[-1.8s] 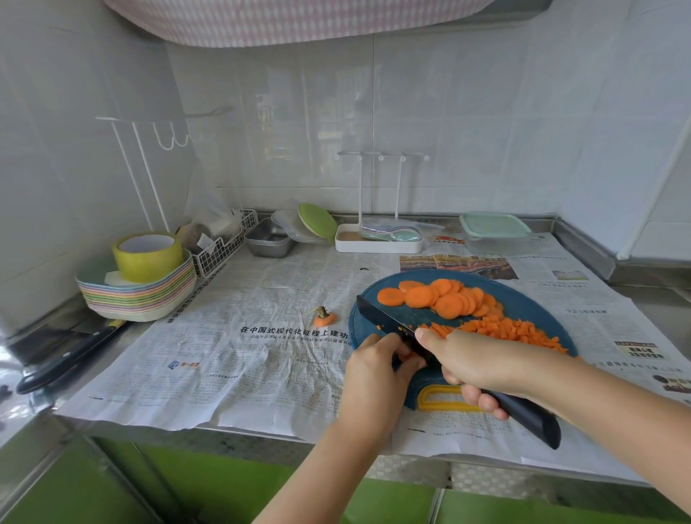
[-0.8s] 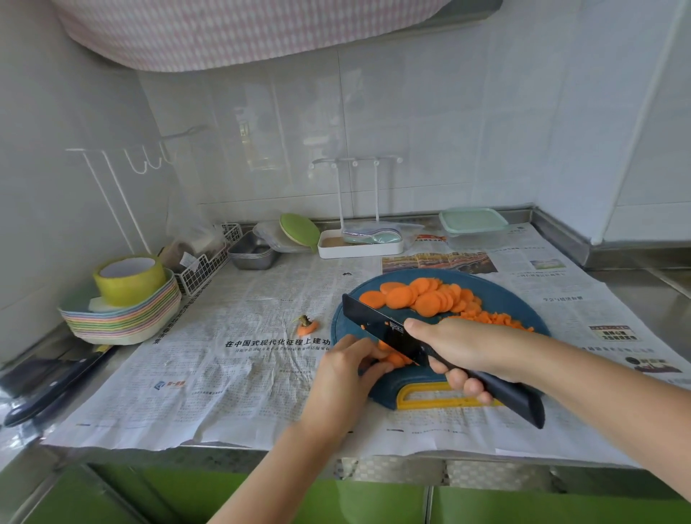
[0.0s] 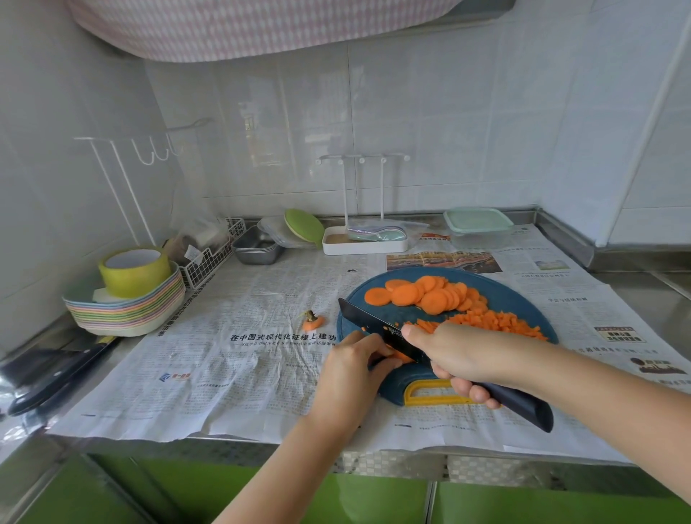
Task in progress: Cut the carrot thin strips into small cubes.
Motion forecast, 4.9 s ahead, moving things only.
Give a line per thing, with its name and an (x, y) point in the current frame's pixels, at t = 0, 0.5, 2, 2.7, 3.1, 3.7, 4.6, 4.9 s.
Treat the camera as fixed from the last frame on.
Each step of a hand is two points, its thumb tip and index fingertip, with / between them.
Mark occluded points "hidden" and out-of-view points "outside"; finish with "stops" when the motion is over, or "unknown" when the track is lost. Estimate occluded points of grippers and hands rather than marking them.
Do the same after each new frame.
black kitchen knife: (435, 359) (434, 360) (432, 355) (427, 355) (448, 341) (444, 347) stops
left hand: (398, 361)/(393, 357) (399, 357)/(390, 360) (397, 354)/(393, 350) (398, 348)/(395, 346) (398, 349)/(397, 345) (397, 346)/(395, 344) (396, 348)/(394, 341) (391, 350)/(389, 342)
right hand: (402, 329)/(438, 381) (395, 331)/(435, 380) (396, 325)/(439, 371) (402, 326)/(437, 374) (418, 309)/(457, 356) (409, 316)/(453, 357) (409, 316)/(449, 359) (407, 318)/(448, 362)

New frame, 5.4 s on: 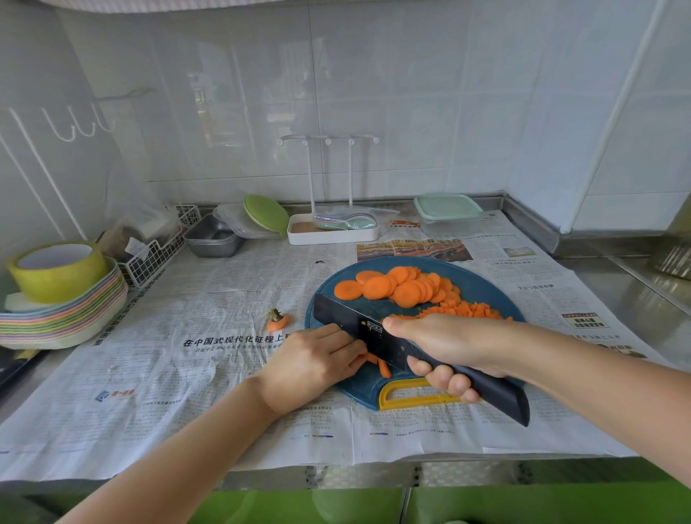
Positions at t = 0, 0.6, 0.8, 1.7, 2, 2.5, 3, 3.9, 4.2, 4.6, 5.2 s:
black kitchen knife: (415, 353) (408, 361) (401, 361) (384, 375) (382, 387) (379, 382) (402, 370) (456, 319) (496, 310) (517, 321) (523, 313)
bunch of carrot strips: (376, 361) (374, 363) (375, 364) (395, 336) (395, 336) (395, 336) (395, 336) (395, 336) (395, 336) (397, 342) (401, 350)
left hand: (365, 352)/(363, 344) (359, 356)/(361, 349) (360, 351)/(358, 348) (327, 353)/(314, 363) (344, 366)/(332, 381) (344, 369)/(341, 378) (347, 370)/(347, 380) (347, 303)/(350, 303) (350, 330)/(396, 297) (362, 366)/(372, 314) (437, 328)/(436, 325)
right hand: (379, 319)/(423, 366) (373, 324)/(410, 376) (368, 326)/(402, 378) (361, 332)/(385, 393) (359, 346)/(390, 406) (354, 343)/(389, 405) (380, 331)/(407, 389) (428, 284)/(461, 336) (465, 272)/(505, 325) (488, 285)/(529, 339) (498, 275)/(532, 330)

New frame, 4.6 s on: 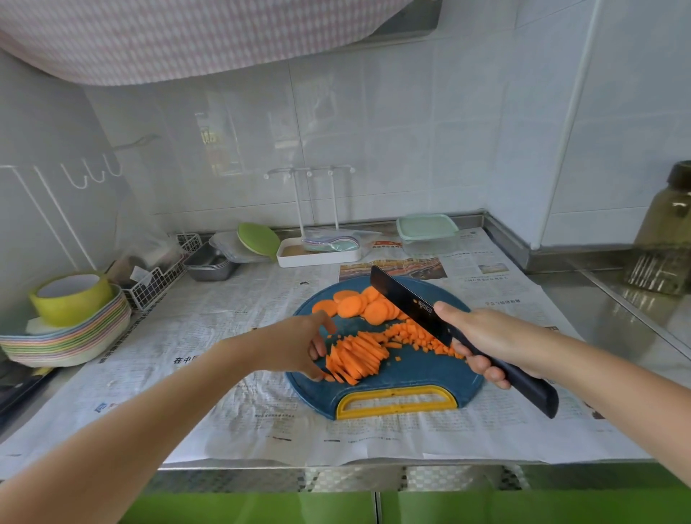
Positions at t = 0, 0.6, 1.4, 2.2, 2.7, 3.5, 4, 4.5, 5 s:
black kitchen knife: (453, 336) (460, 328) (468, 328) (460, 332) (454, 334) (446, 339) (425, 378) (425, 377) (404, 381)
bunch of carrot strips: (355, 357) (357, 364) (354, 363) (362, 359) (368, 358) (365, 356) (354, 342) (349, 344) (338, 354)
left hand: (325, 379)/(338, 331) (392, 344)/(393, 340) (394, 340)/(395, 342) (370, 393)/(387, 329) (383, 380)/(393, 342) (383, 368)/(381, 345) (368, 339)/(353, 326) (365, 337)/(339, 329) (357, 382)/(337, 305)
right hand: (429, 303)/(464, 352) (439, 294)/(468, 344) (447, 294)/(477, 346) (442, 298)/(469, 351) (438, 302)/(463, 353) (428, 305)/(454, 357) (412, 341)/(429, 398) (411, 344)/(425, 397) (389, 347)/(405, 399)

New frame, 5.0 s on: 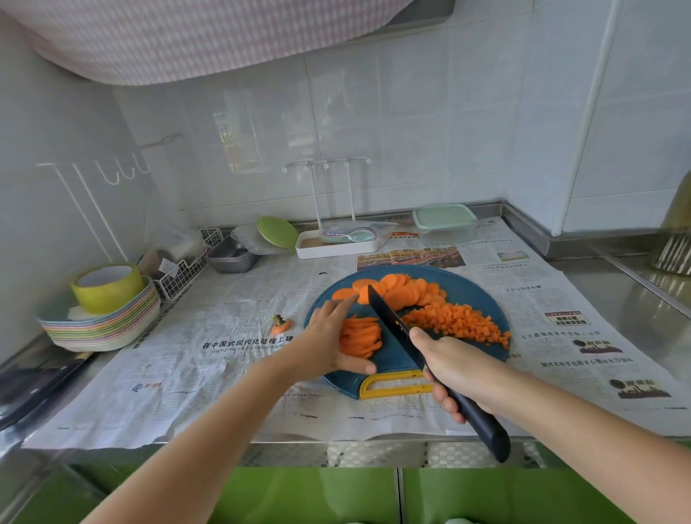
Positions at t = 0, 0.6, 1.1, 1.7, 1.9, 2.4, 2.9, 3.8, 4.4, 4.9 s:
black kitchen knife: (425, 361) (414, 355) (416, 344) (413, 351) (413, 351) (415, 353) (408, 354) (413, 353) (407, 361) (397, 364)
bunch of carrot strips: (360, 337) (363, 337) (367, 335) (368, 336) (366, 335) (370, 339) (369, 340) (368, 342) stops
left hand: (379, 364)/(358, 291) (379, 347)/(355, 297) (378, 342)/(365, 309) (379, 343)/(366, 310) (377, 340)/(367, 311) (374, 340)/(372, 325) (374, 341)/(372, 330) (369, 336)/(367, 330) (364, 332)/(365, 333) (364, 332)/(363, 335)
right hand: (410, 328)/(427, 378) (391, 326)/(415, 383) (397, 314)/(416, 362) (392, 320)/(413, 369) (390, 320)/(413, 370) (389, 323)/(417, 369) (388, 328)/(408, 384) (398, 320)/(414, 370) (394, 327)/(407, 376) (382, 334)/(395, 385)

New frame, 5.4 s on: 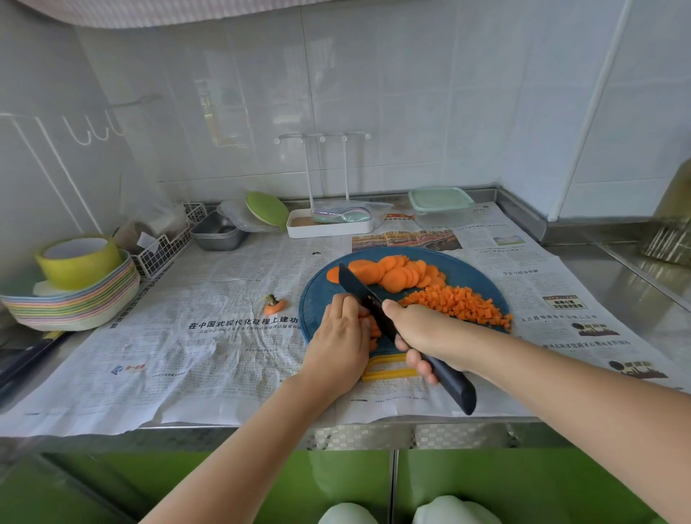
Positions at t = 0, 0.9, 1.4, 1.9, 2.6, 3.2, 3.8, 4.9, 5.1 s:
black kitchen knife: (397, 331) (418, 326) (408, 337) (403, 342) (402, 340) (411, 330) (406, 342) stops
left hand: (364, 314)/(363, 313) (376, 330)/(367, 300) (375, 329)/(360, 298) (364, 320)/(356, 306) (366, 322)/(359, 308) (365, 318)/(356, 308) (365, 318)/(354, 312) stops
right hand: (383, 306)/(399, 349) (401, 294)/(418, 344) (391, 300)/(407, 352) (388, 306)/(402, 361) (380, 309)/(406, 357) (392, 300)/(409, 347) (393, 310)/(406, 363) (388, 309)/(410, 360) (385, 311)/(407, 366)

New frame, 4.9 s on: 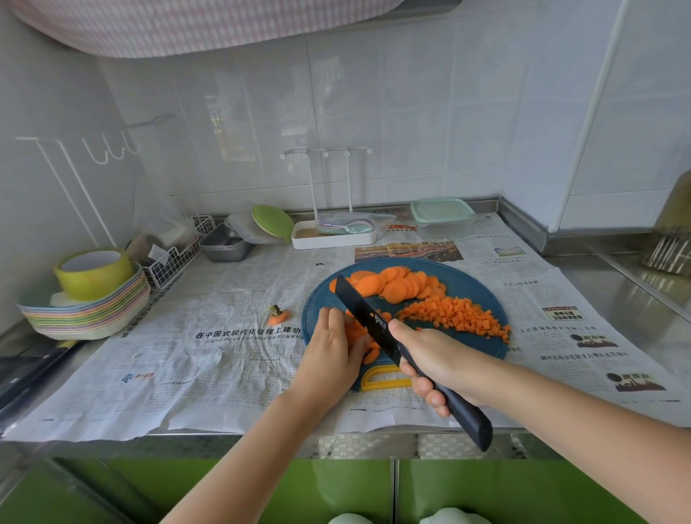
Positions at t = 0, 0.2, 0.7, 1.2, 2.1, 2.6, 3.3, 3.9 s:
black kitchen knife: (402, 351) (402, 354) (394, 350) (395, 338) (406, 342) (396, 349) (392, 352) (379, 351)
left hand: (367, 333)/(350, 325) (367, 332)/(351, 324) (366, 332)/(351, 324) (368, 333)/(352, 319) (316, 320)/(331, 304) (374, 347)/(340, 310) (373, 343)/(345, 313) (369, 344)/(347, 322)
right hand: (387, 321)/(407, 372) (384, 323)/(405, 377) (371, 323)/(400, 367) (380, 311)/(399, 355) (385, 312)/(411, 361) (377, 318)/(401, 368) (369, 321)/(395, 373) (355, 326)/(385, 374)

